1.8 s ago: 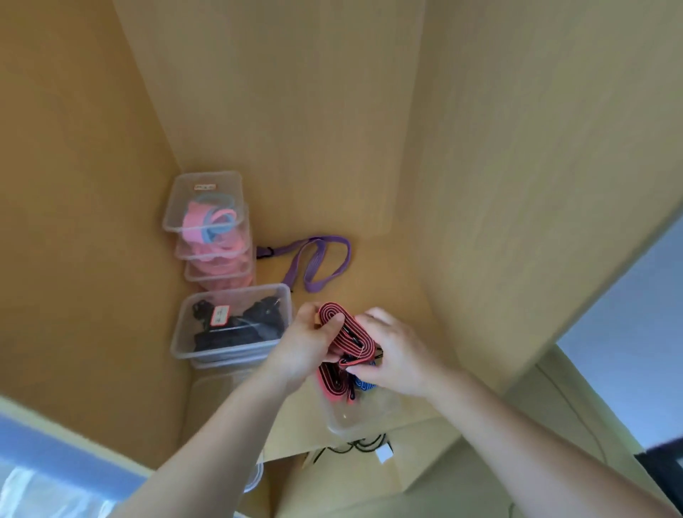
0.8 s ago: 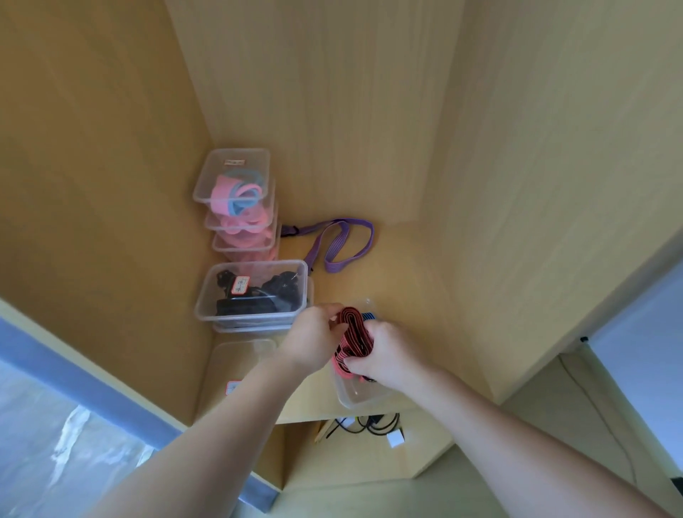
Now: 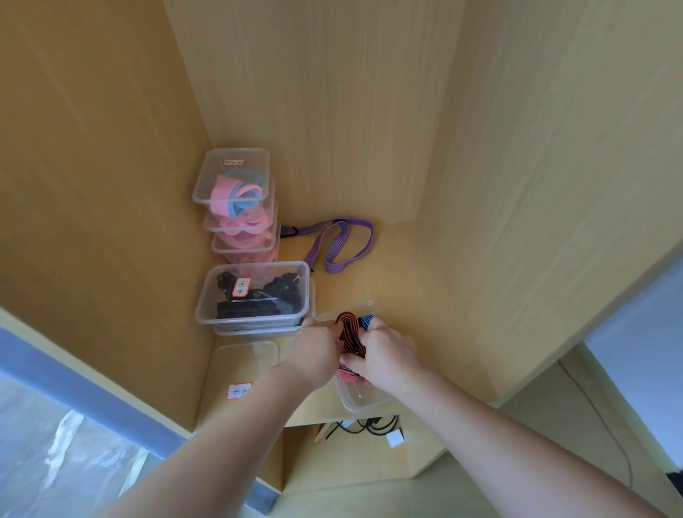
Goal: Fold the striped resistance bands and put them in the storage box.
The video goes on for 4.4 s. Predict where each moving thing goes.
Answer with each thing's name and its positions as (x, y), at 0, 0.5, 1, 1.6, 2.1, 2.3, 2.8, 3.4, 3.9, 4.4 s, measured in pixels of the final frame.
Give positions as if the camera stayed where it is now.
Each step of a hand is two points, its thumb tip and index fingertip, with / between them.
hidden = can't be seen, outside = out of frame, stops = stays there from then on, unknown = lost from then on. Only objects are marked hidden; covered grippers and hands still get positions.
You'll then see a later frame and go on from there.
purple striped band: (337, 239) (337, 239) (337, 239) (337, 239) (339, 239) (355, 239) (366, 240) (362, 244) (385, 242) (333, 233)
left hand: (335, 335)/(340, 330) (331, 330)/(342, 328) (317, 274)/(326, 269) (285, 247)/(291, 247) (287, 245)/(289, 248) (304, 238)/(312, 240) (299, 244)/(306, 245) (286, 244)/(293, 242) (341, 218)/(334, 208) (319, 219)/(325, 205)
right hand: (338, 348)/(358, 334) (352, 338)/(367, 322) (355, 262)/(360, 268) (332, 255)/(339, 262) (339, 272)/(339, 273) (370, 277)/(372, 281) (339, 264)/(333, 259) (332, 260)/(325, 265) (348, 204)/(340, 216) (338, 224)/(326, 223)

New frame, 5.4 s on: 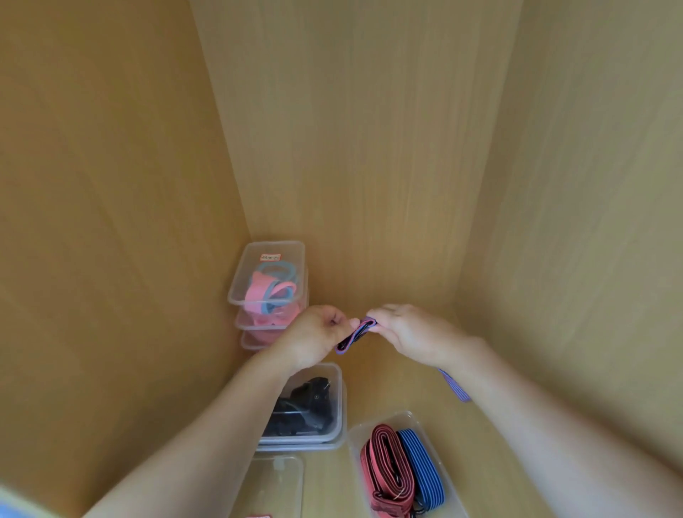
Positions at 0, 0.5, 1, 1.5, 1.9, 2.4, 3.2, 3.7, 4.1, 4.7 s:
purple striped band: (357, 333) (359, 337) (361, 325) (364, 329) (372, 332) (365, 338) (356, 338) (356, 321) (355, 344) (361, 320)
left hand: (357, 320)/(349, 333) (367, 329)/(365, 326) (354, 310)/(364, 320) (350, 311)/(352, 308) (366, 327)/(357, 327) (371, 325)/(368, 343) (361, 316)/(361, 324) (346, 305)/(355, 316) (359, 335)/(351, 337) (355, 299)/(357, 309)
right hand: (367, 323)/(373, 328) (378, 325)/(380, 334) (387, 333)/(380, 337) (364, 342)/(373, 339) (367, 334)/(380, 337) (360, 336)/(383, 337) (377, 329)/(384, 339) (358, 341)/(371, 338) (366, 334)/(380, 336) (376, 321)/(378, 329)

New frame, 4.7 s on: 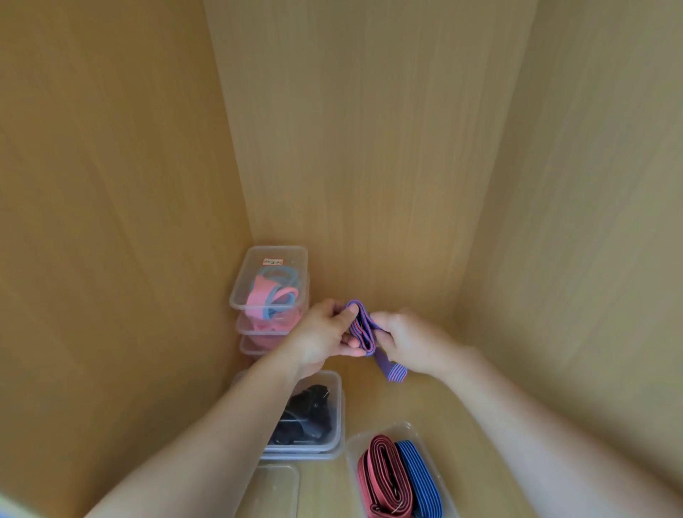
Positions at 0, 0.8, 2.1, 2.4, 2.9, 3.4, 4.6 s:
purple striped band: (363, 328) (355, 343) (368, 330) (362, 338) (370, 325) (367, 305) (369, 311)
left hand: (358, 307)/(360, 317) (365, 330)/(350, 331) (365, 325)/(365, 321) (375, 320)/(369, 326) (373, 302)/(370, 308) (355, 285)/(360, 292) (365, 289)/(363, 300)
right hand: (378, 329)/(380, 338) (367, 334)/(380, 332) (379, 333)/(383, 330) (371, 330)/(376, 328) (385, 327)/(379, 329) (378, 322)/(377, 320) (383, 318)/(376, 318)

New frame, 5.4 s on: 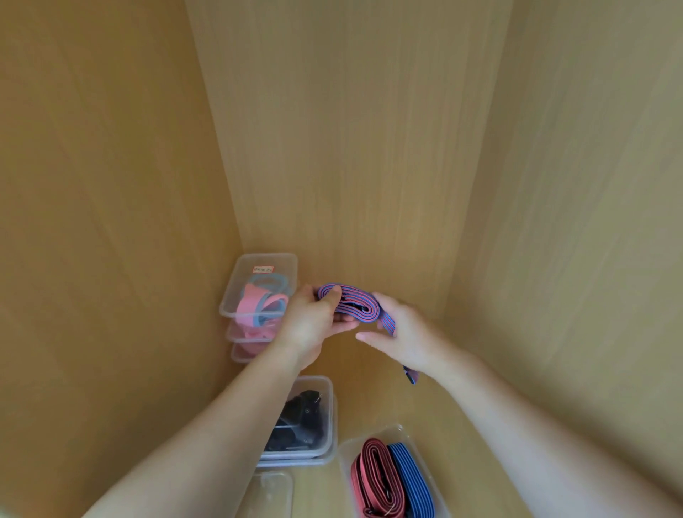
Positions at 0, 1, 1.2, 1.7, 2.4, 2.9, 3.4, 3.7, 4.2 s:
purple striped band: (352, 303) (360, 322) (356, 309) (364, 324) (403, 424) (403, 517) outside outside outside
left hand: (338, 288)/(339, 293) (352, 299)/(363, 298) (344, 289)/(354, 288) (353, 312)/(357, 306) (393, 411)/(396, 410) outside/(391, 491) outside/(397, 503) outside outside
right hand: (359, 330)/(356, 310) (377, 328)/(359, 307) (359, 354)/(346, 314) (379, 338)/(375, 333) (415, 446)/(408, 425) outside/(413, 515) outside/(417, 501) outside outside

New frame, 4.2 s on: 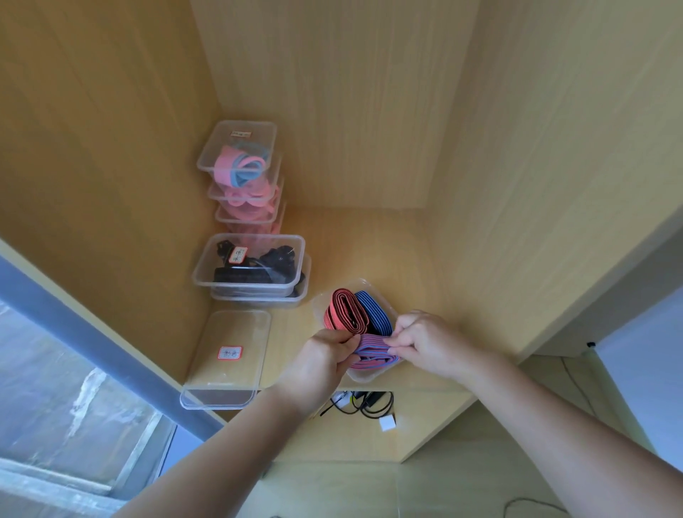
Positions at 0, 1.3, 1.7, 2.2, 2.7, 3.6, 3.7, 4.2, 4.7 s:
red and black striped band: (347, 310) (347, 310) (347, 310) (347, 310) (363, 305) (363, 352) (363, 353) (362, 355) (357, 301)
purple striped band: (371, 351) (376, 356) (378, 353) (375, 353) (383, 351) (395, 350) stops
left hand: (357, 352)/(358, 347) (359, 349)/(361, 342) (363, 350)/(370, 335) (352, 351)/(364, 335) (362, 359)/(373, 329) (376, 330)/(375, 337) (376, 331)/(376, 338) (387, 338)/(373, 333) (382, 341)/(377, 332)
right hand: (387, 348)/(384, 346) (402, 349)/(390, 344) (398, 354)/(383, 341) (373, 356)/(360, 329) (385, 346)/(369, 332) (397, 341)/(388, 321) (398, 337)/(391, 317) (397, 328)/(389, 327) (384, 332)/(381, 315)

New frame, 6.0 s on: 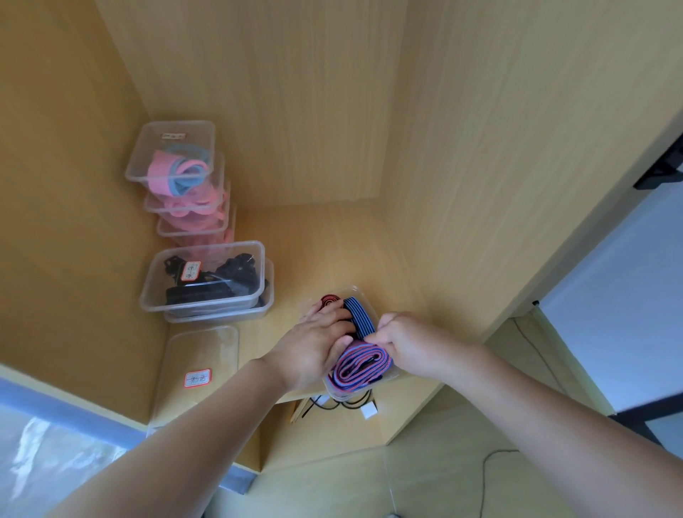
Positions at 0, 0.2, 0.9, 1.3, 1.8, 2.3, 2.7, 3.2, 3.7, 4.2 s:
clear plastic lid with label: (196, 379) (196, 379) (196, 379) (196, 379) (194, 382) (191, 377) (268, 356) (346, 334) (347, 331) (345, 324)
left hand: (353, 334)/(356, 328) (359, 344)/(356, 325) (336, 338)/(333, 329) (296, 345)/(297, 334) (168, 445)/(172, 429) (178, 450)/(176, 416) (265, 433)/(267, 389) (364, 394)/(357, 364) (342, 357)/(339, 336) (311, 339)/(318, 322)
right hand: (371, 347)/(374, 356) (375, 357)/(373, 355) (378, 341)/(376, 346) (332, 331)/(335, 338) (205, 439)/(199, 406) (207, 416)/(186, 401) (288, 413)/(283, 392) (374, 352)/(364, 340) (380, 326)/(362, 295) (373, 321)/(363, 297)

